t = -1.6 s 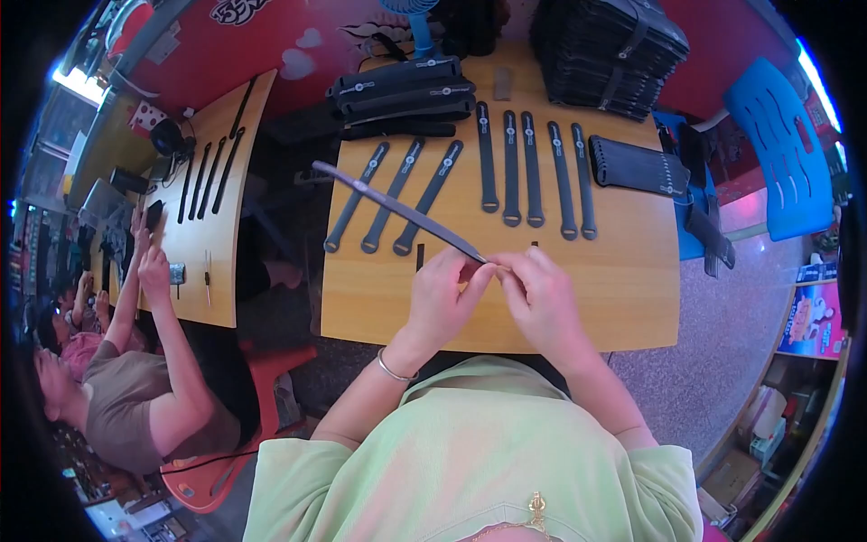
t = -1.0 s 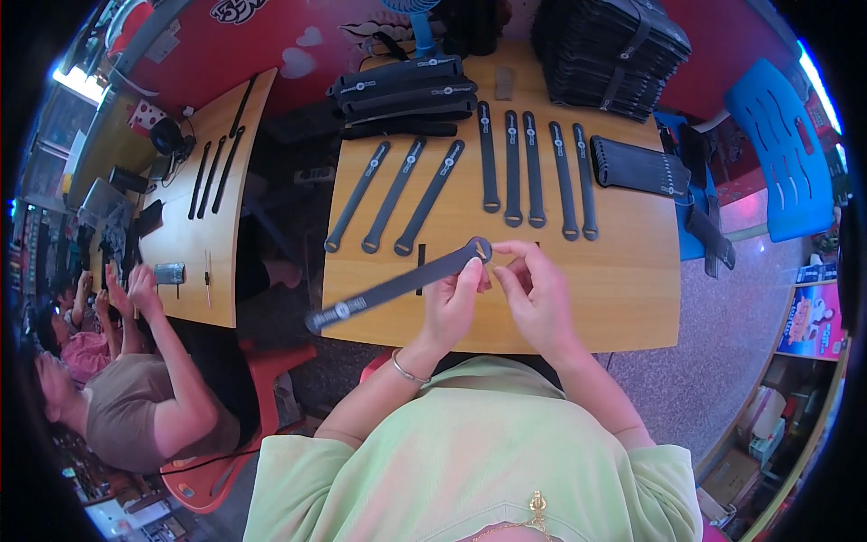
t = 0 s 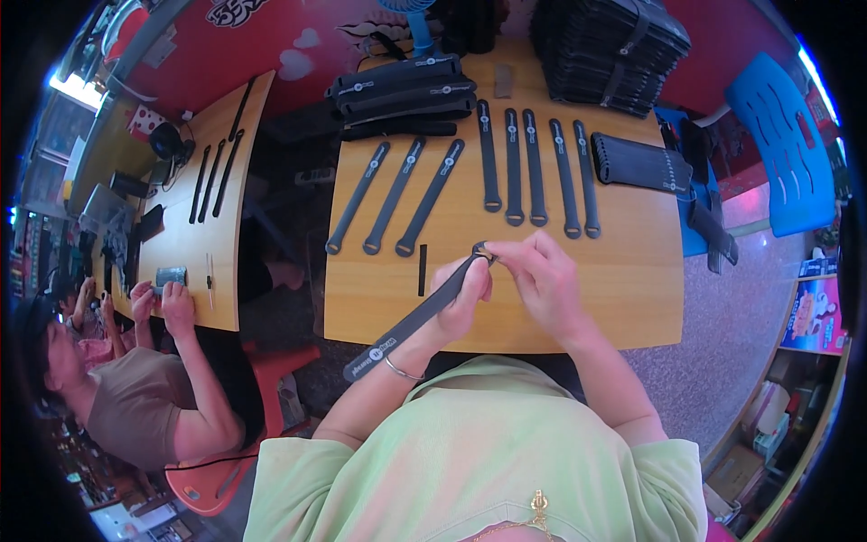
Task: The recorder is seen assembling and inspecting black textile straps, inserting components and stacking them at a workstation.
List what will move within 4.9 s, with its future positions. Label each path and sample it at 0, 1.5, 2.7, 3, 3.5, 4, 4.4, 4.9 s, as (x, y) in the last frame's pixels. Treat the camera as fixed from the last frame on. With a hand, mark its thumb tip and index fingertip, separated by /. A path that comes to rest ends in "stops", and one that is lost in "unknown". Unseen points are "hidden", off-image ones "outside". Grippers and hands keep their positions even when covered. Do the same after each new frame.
black logo strap: (420, 317) (408, 230) (403, 215) (414, 205) (409, 206) (413, 215) (444, 208) (435, 237)
black logo strap: (420, 317) (408, 230) (403, 215) (414, 205) (409, 206) (413, 215) (444, 208) (435, 237)
left hand: (481, 254)/(481, 287) (502, 263)/(495, 278) (484, 270)/(480, 274) (484, 274)/(476, 278) (490, 268)/(477, 278) (487, 272)/(475, 283) (489, 286)/(475, 294) (469, 293)/(462, 312)
right hand: (512, 259)/(501, 241) (517, 274)/(507, 262) (503, 274)/(498, 266) (508, 273)/(503, 264) (506, 273)/(498, 264) (507, 280)/(500, 268) (520, 283)/(513, 274) (641, 220)/(642, 214)

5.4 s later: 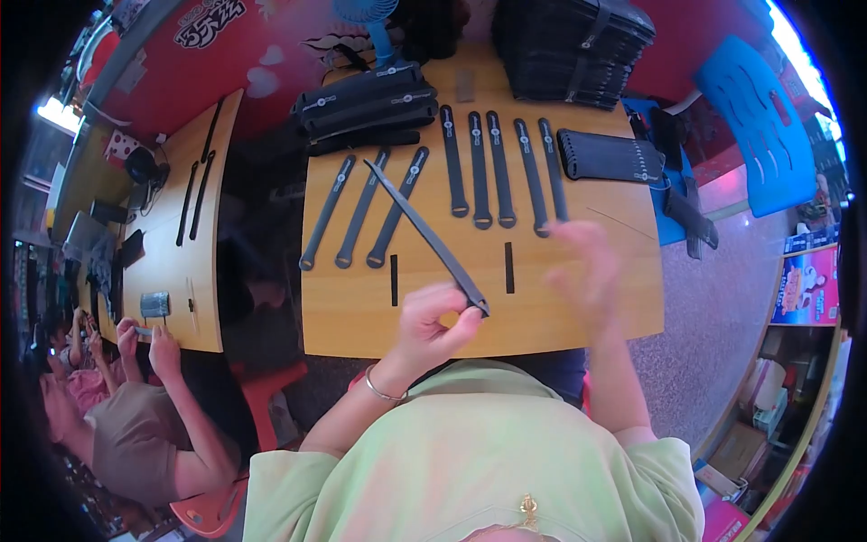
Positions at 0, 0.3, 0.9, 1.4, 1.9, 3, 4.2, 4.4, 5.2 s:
black logo strap: (431, 237) (426, 228) (490, 297) (454, 266) (495, 292) (583, 287) (479, 320) (501, 323) (473, 287)
black logo strap: (431, 237) (423, 229) (502, 284) (450, 267) (514, 271) (646, 250) (595, 257) stops
left hand: (478, 307)/(476, 313) (484, 299)/(479, 299) (468, 332)/(451, 334) (462, 292)/(477, 292) (494, 306)/(509, 313) (567, 290)/(560, 306) (436, 287)/(439, 284) (402, 240)/(399, 239) (431, 306)/(437, 301)
right hand: (540, 264)/(555, 235) (480, 317)/(486, 284) (552, 231)/(555, 231) (480, 313)/(482, 299) (533, 242)/(513, 242) (634, 242)/(622, 230) (524, 306)/(524, 298) (531, 306)/(533, 298) (542, 263)/(535, 257)

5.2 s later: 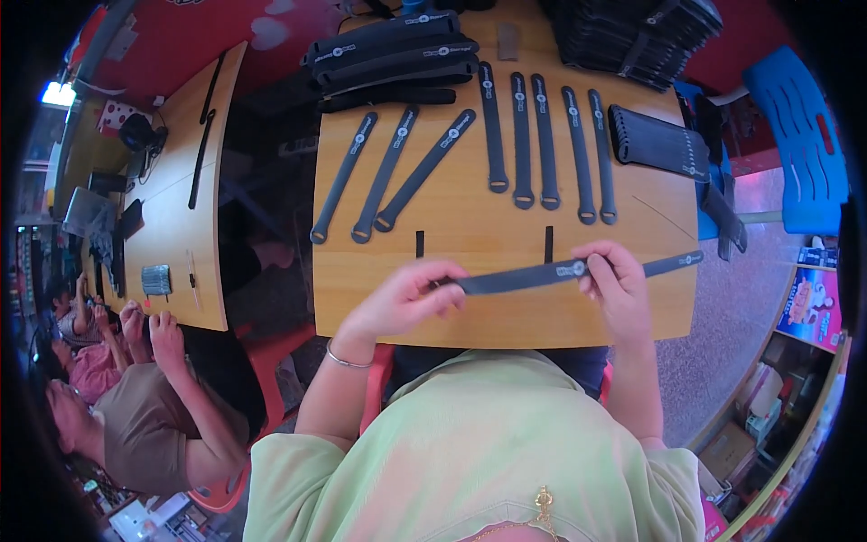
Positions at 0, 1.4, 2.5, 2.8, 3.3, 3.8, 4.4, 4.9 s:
black logo strap: (512, 279) (484, 231) stops
black logo strap: (425, 168) (425, 168) (425, 168) (425, 168) (430, 168) (446, 242) (492, 261) (485, 240)
left hand: (462, 295)/(468, 288) (427, 225)/(422, 218) (422, 226)/(419, 218) (418, 224)/(410, 206) (422, 186)/(409, 154) (451, 237)/(455, 229) (423, 258)/(424, 246) (411, 237)/(411, 229)
right hand: (588, 257)/(580, 250) (564, 229)/(569, 221) (560, 231)/(568, 225) (563, 231)/(576, 217) (567, 233)/(576, 211) (544, 238)/(555, 201) (571, 263)/(565, 251) (571, 246)/(575, 235)

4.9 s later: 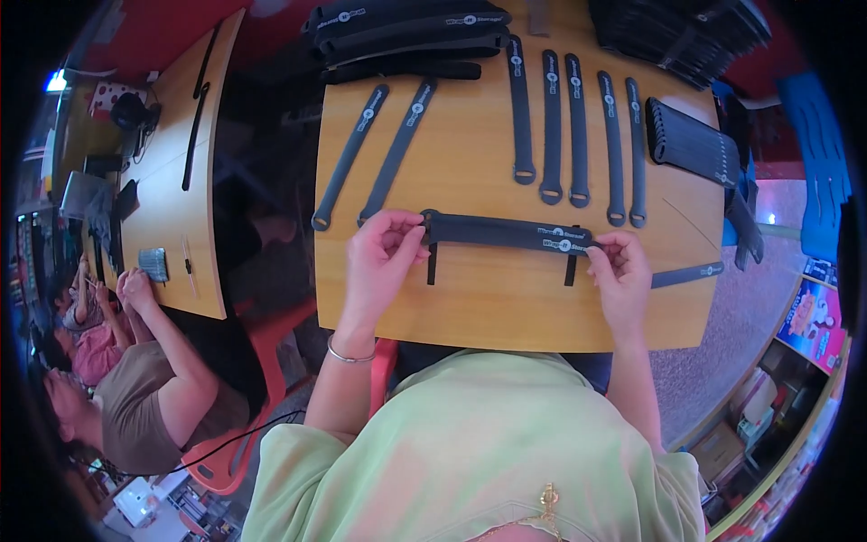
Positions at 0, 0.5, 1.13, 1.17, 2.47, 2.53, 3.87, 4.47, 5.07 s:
black logo strap: (396, 152) (396, 152) (396, 152) (396, 152) (396, 152) (396, 152) (396, 152) (399, 154) (513, 278)
left hand: (422, 227)/(422, 217) (422, 225)/(422, 217) (423, 223)/(421, 216) (423, 223)/(421, 216) (422, 222)/(418, 216) (422, 222)/(419, 216) (416, 223)/(413, 217) (391, 183)/(380, 153) (459, 271)/(468, 263)

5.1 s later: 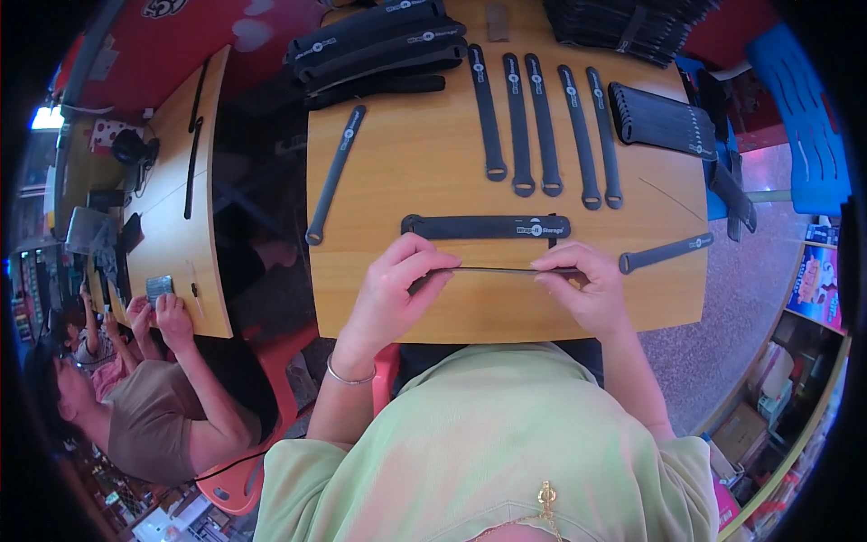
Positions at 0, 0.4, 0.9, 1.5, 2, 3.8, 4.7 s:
black logo strap: (494, 270) (486, 255) (484, 240) (485, 238) stops
left hand: (443, 269)/(451, 260) (421, 256)/(423, 242) (407, 237)/(409, 227) stops
right hand: (541, 278)/(541, 256) (573, 249)/(566, 235) (573, 240)/(572, 226) (570, 236)/(580, 230) (568, 235)/(580, 230) (566, 231)/(580, 229) (575, 226)/(587, 218)

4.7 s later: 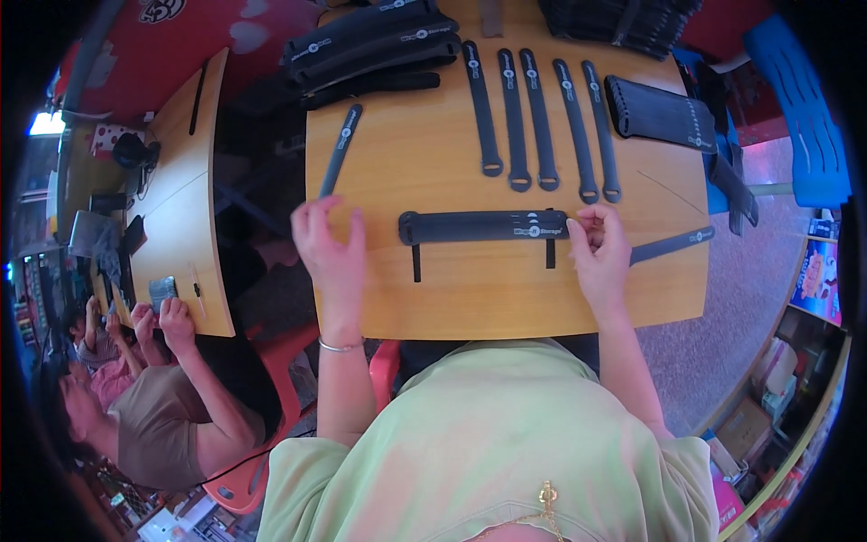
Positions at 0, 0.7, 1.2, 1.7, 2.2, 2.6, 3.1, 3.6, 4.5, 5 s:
black logo strap: (333, 171) (329, 192) (487, 272) (482, 248) (482, 241) stops
left hand: (364, 213)/(349, 203) (315, 250)/(312, 245) (425, 275)/(432, 263) (404, 249)/(409, 238) (405, 236)/(401, 232) stops
right hand: (573, 220)/(585, 212) (531, 263)/(560, 198) (564, 272)/(561, 259) (569, 246)/(572, 234) (568, 238)/(574, 225) (570, 235)/(579, 223) (568, 236)/(579, 223) (567, 235)/(579, 223) (564, 232)/(578, 234) (563, 231)/(577, 234)

